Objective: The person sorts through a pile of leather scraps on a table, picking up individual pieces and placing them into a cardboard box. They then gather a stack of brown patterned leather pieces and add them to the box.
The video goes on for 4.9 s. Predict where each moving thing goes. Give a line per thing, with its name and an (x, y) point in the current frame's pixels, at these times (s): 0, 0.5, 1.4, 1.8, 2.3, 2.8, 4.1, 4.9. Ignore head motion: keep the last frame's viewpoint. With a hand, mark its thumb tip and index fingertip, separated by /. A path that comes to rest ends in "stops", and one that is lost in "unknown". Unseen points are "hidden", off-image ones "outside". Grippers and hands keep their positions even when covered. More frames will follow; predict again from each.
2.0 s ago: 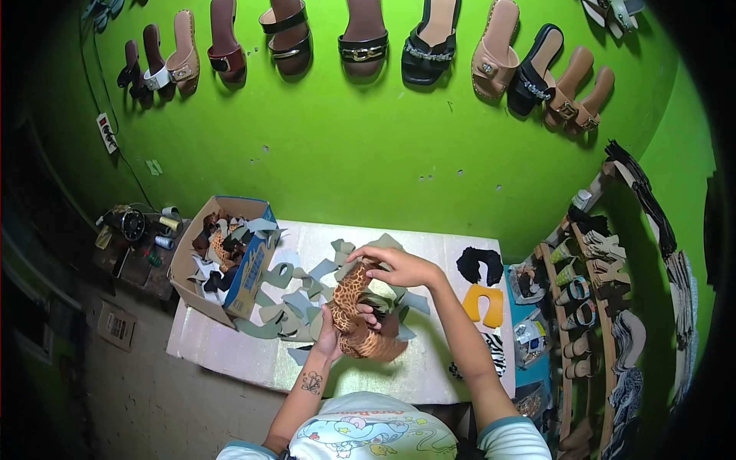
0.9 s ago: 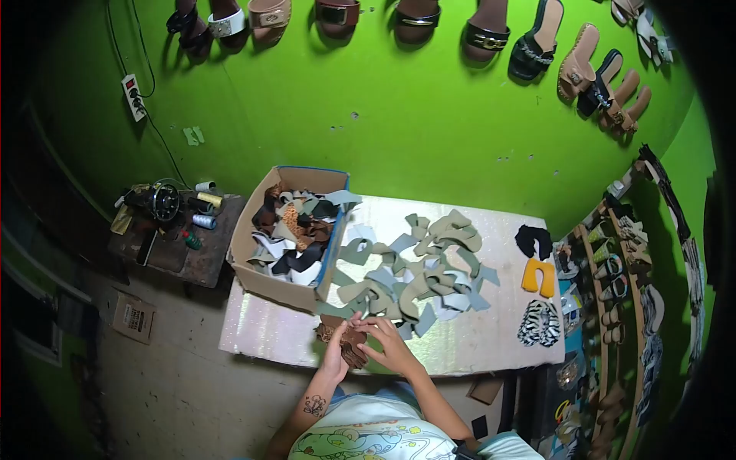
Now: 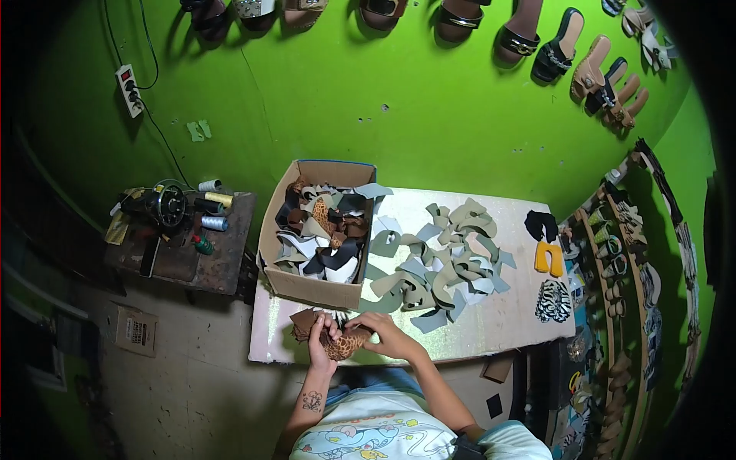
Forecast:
stack of brown leopard-print leather pieces: (331, 335) (299, 288) (280, 247) (291, 251) (292, 254) (289, 261) (283, 260) (277, 246)
left hand: (321, 317)/(324, 323) (281, 276)/(287, 290) (277, 222)/(286, 224) (279, 226)/(304, 225) (283, 236)/(286, 246) (263, 240)/(270, 255) (271, 233)/(279, 237) (253, 228)/(263, 240)
right hand: (360, 350)/(352, 334) (351, 268)/(349, 259) (333, 201)/(327, 194) (307, 244)/(299, 231) (306, 267)/(301, 257) (332, 239)/(334, 231) (332, 196)/(324, 189) (325, 238)/(326, 222)

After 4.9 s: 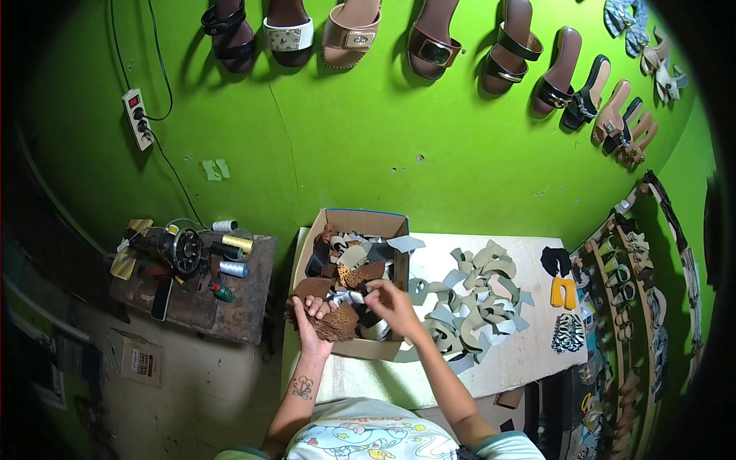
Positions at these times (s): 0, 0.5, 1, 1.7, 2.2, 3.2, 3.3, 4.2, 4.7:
stack of brown leopard-print leather pieces: (324, 315) (339, 326) (331, 321) (314, 319) (319, 315) stops
left hand: (297, 296)/(309, 309) (317, 304)/(330, 308) (317, 293)/(333, 294) (299, 299)/(304, 308) (305, 297)/(310, 306) (309, 296)/(318, 302) (309, 297)/(319, 302) (309, 296)/(328, 287) (308, 296)/(324, 293)
right hand: (371, 303)/(371, 286) (367, 266)/(370, 263) (366, 276)/(371, 271) (351, 323)/(346, 314) (377, 309)/(381, 282) (351, 280)/(349, 277) (346, 287)/(342, 284) (358, 264)/(358, 254) (329, 320)/(324, 295)

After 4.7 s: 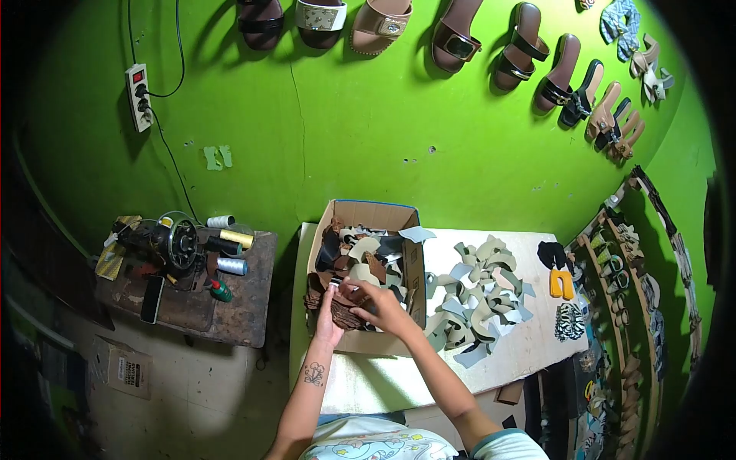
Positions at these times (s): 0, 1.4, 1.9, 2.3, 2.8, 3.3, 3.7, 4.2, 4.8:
stack of brown leopard-print leather pieces: (338, 306) (342, 309) (332, 307) (340, 307) (343, 307) (343, 310) (298, 311) (307, 314) (337, 309)
black curved leather piece: hidden (383, 242) (409, 224) hidden hidden hidden hidden hidden hidden
left hand: (327, 286)/(343, 284) (331, 286)/(343, 287) (314, 286)/(331, 278) (324, 288)/(346, 279) (325, 286)/(341, 282) (329, 288)/(340, 286) (274, 288)/(284, 301) (288, 287)/(294, 298) (314, 285)/(339, 277)
right hand: (355, 309)/(351, 282) (369, 258)/(365, 245) (407, 249)/(404, 241) (359, 271)/(350, 241) (355, 324)/(361, 299) (369, 309)/(364, 303) (378, 318)/(374, 297) (383, 281)/(375, 281) (348, 294)/(339, 287)

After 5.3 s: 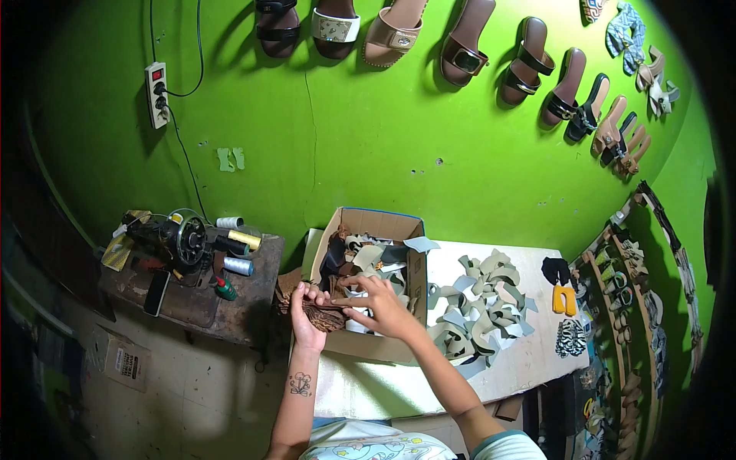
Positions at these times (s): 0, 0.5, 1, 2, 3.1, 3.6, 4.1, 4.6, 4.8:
stack of brown leopard-print leather pieces: (314, 306) (294, 306) (333, 309) (341, 308) (335, 304) (353, 313) stops
left hand: (300, 283)/(306, 295) (269, 286)/(277, 296) (319, 286)/(330, 285) (323, 285)/(335, 289) (326, 291)/(326, 299) (346, 295)/(346, 303) (332, 290)/(353, 287) (351, 292)/(360, 291) (350, 295)/(359, 288)
right hand: (351, 315)/(345, 298) (340, 287)/(350, 262) (382, 244)/(390, 220) (368, 304)/(368, 279) (338, 245)/(343, 227) (388, 237)/(390, 230) (392, 307)/(387, 302) (387, 325)/(384, 308) (380, 321)/(378, 313)

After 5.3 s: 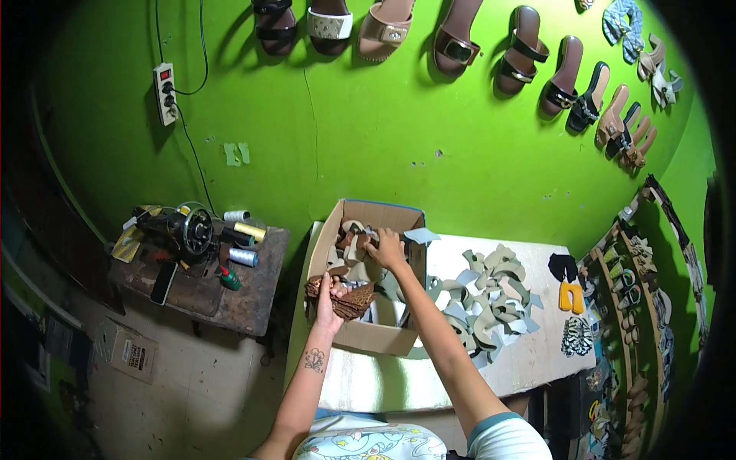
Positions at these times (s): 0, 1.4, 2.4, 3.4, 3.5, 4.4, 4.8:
stack of brown leopard-print leather pieces: (340, 299) (340, 296) (347, 300) (343, 299) (342, 298) (345, 288) (356, 285)
brown leopard-print leather piece: hidden hidden hidden (360, 236) (359, 233) (370, 279) (371, 275)
left hand: (325, 272)/(335, 280) (318, 272)/(340, 268) (342, 277)/(340, 293) (338, 278)/(338, 291) (338, 278)/(337, 292) (346, 273)/(358, 268) (363, 269)/(368, 267)
right hand: (366, 243)/(375, 231) (362, 289)/(346, 267) (375, 253)/(379, 236) (356, 246)/(362, 236) (357, 241)/(361, 230) (380, 265)/(360, 242) (378, 257)/(359, 227)

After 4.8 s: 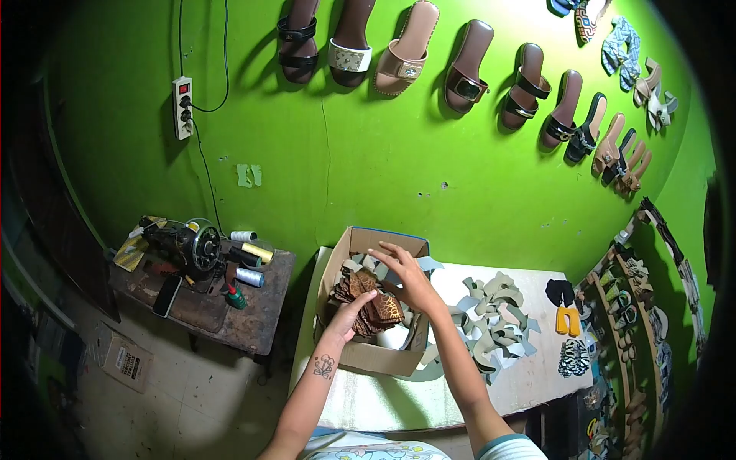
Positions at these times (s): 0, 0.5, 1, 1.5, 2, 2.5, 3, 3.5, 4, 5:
stack of brown leopard-print leather pieces: (366, 308) (361, 313) (353, 311) (351, 312) (354, 314) (341, 296) (337, 289) (335, 291) (333, 295) (367, 315)
left hand: (374, 294)/(378, 292) (357, 291)/(366, 291) (337, 290)/(346, 292) (329, 290)/(335, 305) (331, 290)/(333, 303) (327, 272)/(329, 283) (326, 268)/(333, 270) (324, 271)/(329, 275) (318, 272)/(324, 274) (346, 289)/(369, 289)
right hand: (389, 282)/(373, 255) (394, 307)/(387, 278) (377, 309)/(361, 291) (365, 305)/(352, 286) (370, 329)/(368, 321) (399, 251)/(403, 235) (366, 344)/(362, 317) (391, 276)/(394, 271) (371, 298)/(386, 280) (384, 289)/(372, 289)

